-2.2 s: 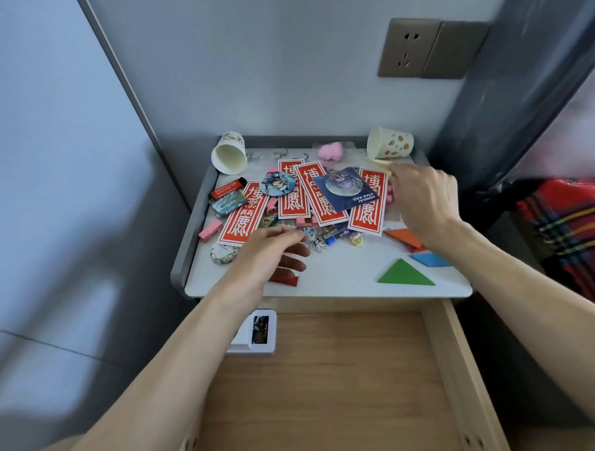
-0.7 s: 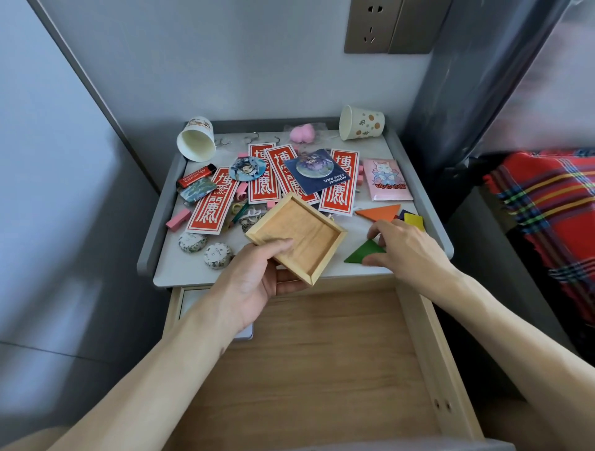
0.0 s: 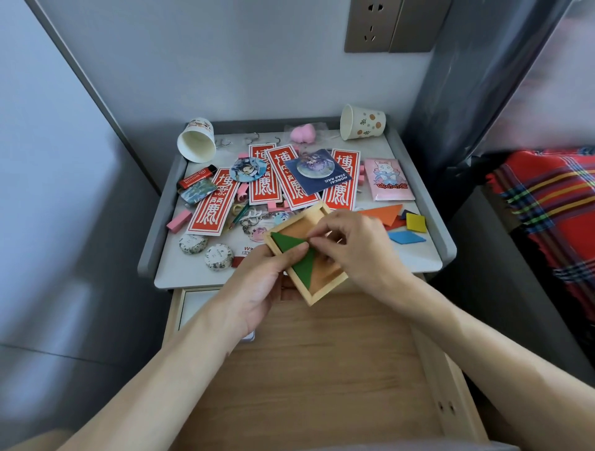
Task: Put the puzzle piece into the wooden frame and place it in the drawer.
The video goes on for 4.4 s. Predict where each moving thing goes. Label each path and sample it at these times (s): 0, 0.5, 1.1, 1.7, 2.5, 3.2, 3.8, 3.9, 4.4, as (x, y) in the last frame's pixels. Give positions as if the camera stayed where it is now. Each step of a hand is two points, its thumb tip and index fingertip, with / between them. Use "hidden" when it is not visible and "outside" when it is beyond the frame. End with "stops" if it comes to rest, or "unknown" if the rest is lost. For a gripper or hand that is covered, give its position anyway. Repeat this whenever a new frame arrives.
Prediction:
square wooden puzzle frame: (311, 253) (315, 251) (317, 257) (319, 264) (309, 253) (303, 249) stops
large green triangle piece: (297, 257) (292, 260) (296, 262) (292, 271) (289, 266) (301, 268) stops
large orange triangle piece: (384, 214) (373, 214) (312, 238) (300, 242) (300, 230) (277, 240) stops
yellow square piece: (416, 222) (416, 222) (416, 222) (416, 222) (416, 222) (393, 225) (376, 227) stops
red triangle piece: (396, 223) (396, 223) (396, 223) (396, 223) (396, 223) (392, 221) (355, 231) stops
left hand: (309, 248)/(313, 245) (305, 257)/(304, 245) (306, 257)/(307, 242) (304, 259)/(311, 240) (293, 240)/(294, 232) (298, 251)/(297, 244) stops
right hand: (319, 230)/(315, 228) (376, 215)/(380, 205) (319, 229)/(322, 223) (322, 245)/(307, 240) (313, 242)/(312, 218) (393, 224)/(403, 218) (364, 235)/(363, 220) (364, 233)/(366, 217) (362, 233)/(376, 224)

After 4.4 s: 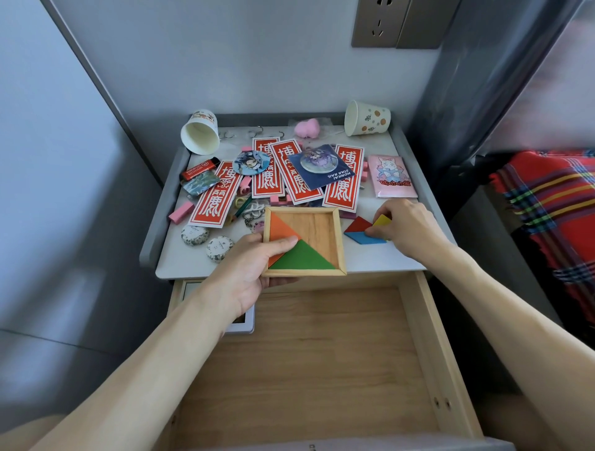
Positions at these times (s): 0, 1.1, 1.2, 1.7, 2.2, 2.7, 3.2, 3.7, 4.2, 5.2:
square wooden puzzle frame: (304, 242) (305, 244) (305, 244) (309, 245) (303, 237) (309, 243) (303, 242) (289, 235) (289, 240) (294, 242)
large green triangle piece: (302, 258) (300, 261) (300, 261) (303, 263) (297, 254) (302, 261) (298, 260) (287, 255) (285, 260) (289, 264)
large orange triangle piece: (279, 232) (283, 229) (283, 229) (287, 229) (280, 223) (287, 226) (282, 227) (266, 222) (267, 224) (272, 226)
small dark blue triangle piece: hidden (324, 249) (323, 249) (325, 250) (326, 256) (331, 265) (326, 267) (311, 253) (310, 259) (314, 265)
yellow square piece: (381, 221) (342, 234) (344, 234) (342, 227) (336, 220) (316, 231) (311, 243) (302, 235) (302, 241) (307, 245)
red triangle piece: (357, 225) hidden hidden hidden hidden hidden hidden (360, 224) (357, 221) (315, 223)
left hand: (298, 242)/(298, 237) (299, 239)/(298, 232) (300, 239)/(297, 231) (304, 241)/(300, 231) (297, 235)/(295, 224) (303, 239)/(299, 226) (299, 237)/(297, 226) (295, 231)/(284, 222) stops
right hand: (364, 229)/(378, 221) (330, 253)/(322, 229) (330, 251)/(321, 228) (328, 243)/(319, 226) (324, 226)/(311, 210) (318, 238)/(316, 219) (309, 239)/(306, 230) (350, 234)/(358, 215) (356, 220)/(362, 215) (319, 218)/(321, 212)

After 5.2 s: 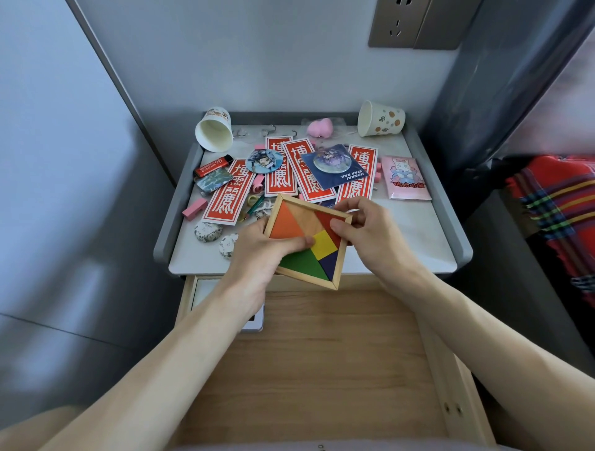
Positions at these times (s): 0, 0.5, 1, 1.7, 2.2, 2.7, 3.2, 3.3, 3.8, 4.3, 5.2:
square wooden puzzle frame: (308, 242) (300, 239) (315, 252) (319, 257) (308, 270) (302, 263) (303, 262) (303, 261) (315, 259) (290, 243) (238, 306)
large green triangle piece: (302, 263) (298, 260) (307, 272) (311, 276) (299, 289) (295, 279) (300, 280) (300, 279) (313, 278) (289, 262) (206, 355)
large orange triangle piece: (285, 225) (279, 223) (295, 233) (298, 235) (289, 264) (280, 259) (282, 261) (282, 260) (293, 262) (271, 254) (206, 315)
small dark blue triangle piece: (329, 265) (324, 260) (334, 277) (338, 282) (331, 296) (325, 281) (330, 279) (330, 277) (342, 274) (317, 243) (236, 339)
yellow square piece: (323, 245) (316, 241) (329, 257) (334, 262) (326, 275) (318, 262) (320, 262) (319, 261) (328, 260) (304, 235) (242, 308)
red triangle piece: (329, 223) (325, 222) (344, 239) (348, 257) (338, 260) (327, 241) (326, 240) (326, 239) (314, 227) (301, 214) (241, 286)
light blue parallelogram piece: (381, 242) (379, 240) (355, 201) (322, 229) (311, 242) (299, 234) (299, 235) (299, 234) (299, 232) (270, 220) (206, 292)
small purple triangle piece: (359, 216) (359, 216) hidden hidden hidden hidden (375, 230) (372, 225) (308, 244) (286, 230) (219, 304)
left hand: (314, 241)/(299, 222) (308, 237)/(295, 222) (323, 251)/(308, 232) (327, 251)/(314, 234) (306, 226)/(308, 232) (292, 221)/(297, 230) (291, 223)/(297, 230) (290, 222)/(296, 229) (294, 224)/(302, 227) (278, 222)/(272, 214) (181, 269)/(167, 282)
right hand: (333, 218)/(335, 212) (376, 242)/(393, 232) (352, 204)/(350, 189) (324, 217)/(324, 212) (324, 218)/(319, 224) (357, 225)/(357, 217) (366, 232)/(376, 230) (362, 228)/(369, 227) (308, 238)/(312, 237) (309, 248)/(308, 232) (253, 339)/(255, 345)

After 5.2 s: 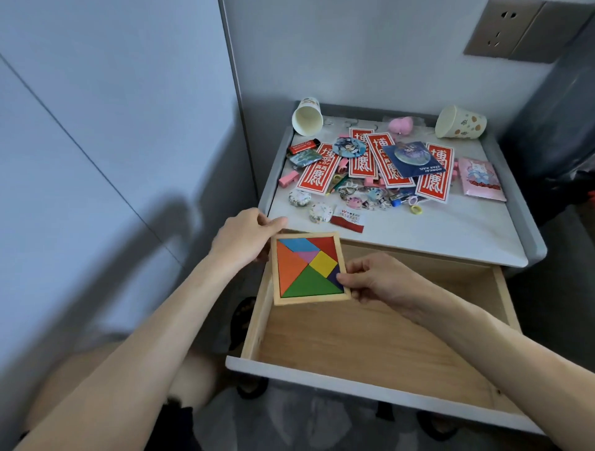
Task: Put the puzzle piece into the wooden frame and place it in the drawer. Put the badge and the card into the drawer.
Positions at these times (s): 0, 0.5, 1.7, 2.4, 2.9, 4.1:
square wooden puzzle frame: (310, 268) (302, 319) (291, 324) stops
large green triangle piece: (311, 284) (298, 332) stops
large orange triangle piece: (288, 267) (286, 312) (277, 311) stops
small dark blue triangle piece: (335, 276) (319, 332) stops
yellow square piece: (323, 264) (313, 318) (306, 319) stops
red triangle piece: (325, 245) (321, 303) (315, 304) stops
light blue parallelogram piece: (297, 245) (300, 298) (295, 298) stops
small purple triangle piece: (308, 256) (304, 310) (298, 309) stops
left hand: (286, 220)/(270, 230) (263, 263)/(263, 269) (295, 199)/(287, 210) (326, 151)/(312, 142) (323, 155)/(313, 154) (366, 146)/(353, 134)
right hand: (336, 287)/(337, 293) (325, 330)/(322, 334) (350, 266)/(362, 284) (397, 158)/(426, 148) (410, 137)/(425, 129) (417, 141)/(419, 148)

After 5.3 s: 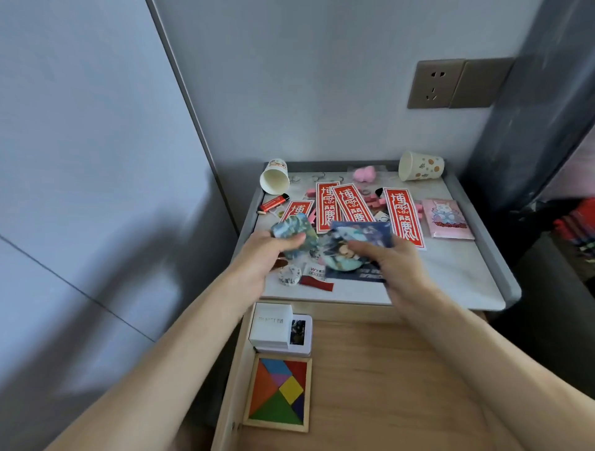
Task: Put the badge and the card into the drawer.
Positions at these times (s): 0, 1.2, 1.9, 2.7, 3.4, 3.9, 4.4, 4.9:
dark blue Honkai Star Rail badge card: (359, 251) (327, 359) (278, 381) (279, 389) stops
round blue anime badge: (342, 249) (314, 359) (275, 381) (274, 384) (268, 372) (271, 379) stops
small teal picture card: (294, 232) (245, 275) (234, 293) (241, 292) (238, 296) (260, 307) (274, 321) (269, 331)
small red and white packet: (317, 277) (263, 286) (251, 302) (259, 301) (256, 305) (281, 315) (283, 320) (285, 324)
left hand: (309, 241)/(306, 241) (252, 278)/(246, 273) (240, 295)/(232, 295) (248, 293)/(239, 295) (244, 298)/(235, 300) (263, 312)/(265, 309) (269, 317)/(274, 319) (266, 314)/(272, 312)
right hand: (345, 246)/(357, 238) (318, 356)/(315, 352) (275, 381)/(287, 375) (273, 379)/(292, 379) (274, 391)/(275, 365) (285, 319)/(275, 322) (285, 320)/(278, 326) (292, 321)/(290, 316)

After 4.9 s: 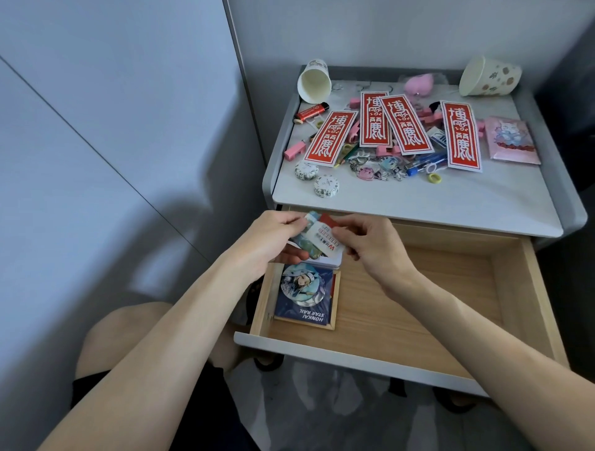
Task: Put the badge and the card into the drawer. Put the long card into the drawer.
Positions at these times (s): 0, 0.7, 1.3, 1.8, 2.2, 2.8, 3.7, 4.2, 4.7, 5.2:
small teal picture card: (307, 238) hidden hidden hidden hidden (294, 286) stops
small red and white packet: (323, 234) (320, 252) (303, 272) (297, 273) stops
long red card with white characters: (330, 137) (330, 137) (330, 137) (330, 137) (330, 137) (338, 134) (376, 100) (375, 110) (372, 109) (401, 63)
long red card with white characters: (374, 119) (374, 119) (374, 119) (374, 119) (374, 119) (374, 119) (374, 119) (374, 119) (383, 123) (431, 66)
long red card with white characters: (406, 124) (406, 124) (406, 124) (406, 124) (406, 124) (408, 123) (459, 137) (457, 138) (469, 106) (462, 100)
long red card with white characters: (461, 136) (461, 136) (461, 136) (461, 136) (461, 136) (461, 136) (469, 136) (463, 139) (477, 107) (451, 100)
left hand: (305, 221)/(311, 220) (317, 260)/(317, 247) (283, 249)/(264, 240) (273, 259)/(269, 258) (281, 255)/(267, 254) (338, 145)/(326, 133) (375, 104)/(368, 103) (381, 116)/(365, 104) (384, 114)/(360, 102) (414, 78)/(409, 81)
right hand: (333, 230)/(331, 225) (329, 232)/(329, 232) (306, 275)/(310, 281) (296, 269)/(312, 276) (311, 270)/(316, 275) (404, 140)/(418, 142) (458, 135)/(472, 137) (454, 138)/(476, 139) (475, 98)/(478, 98) (470, 93)/(459, 95)

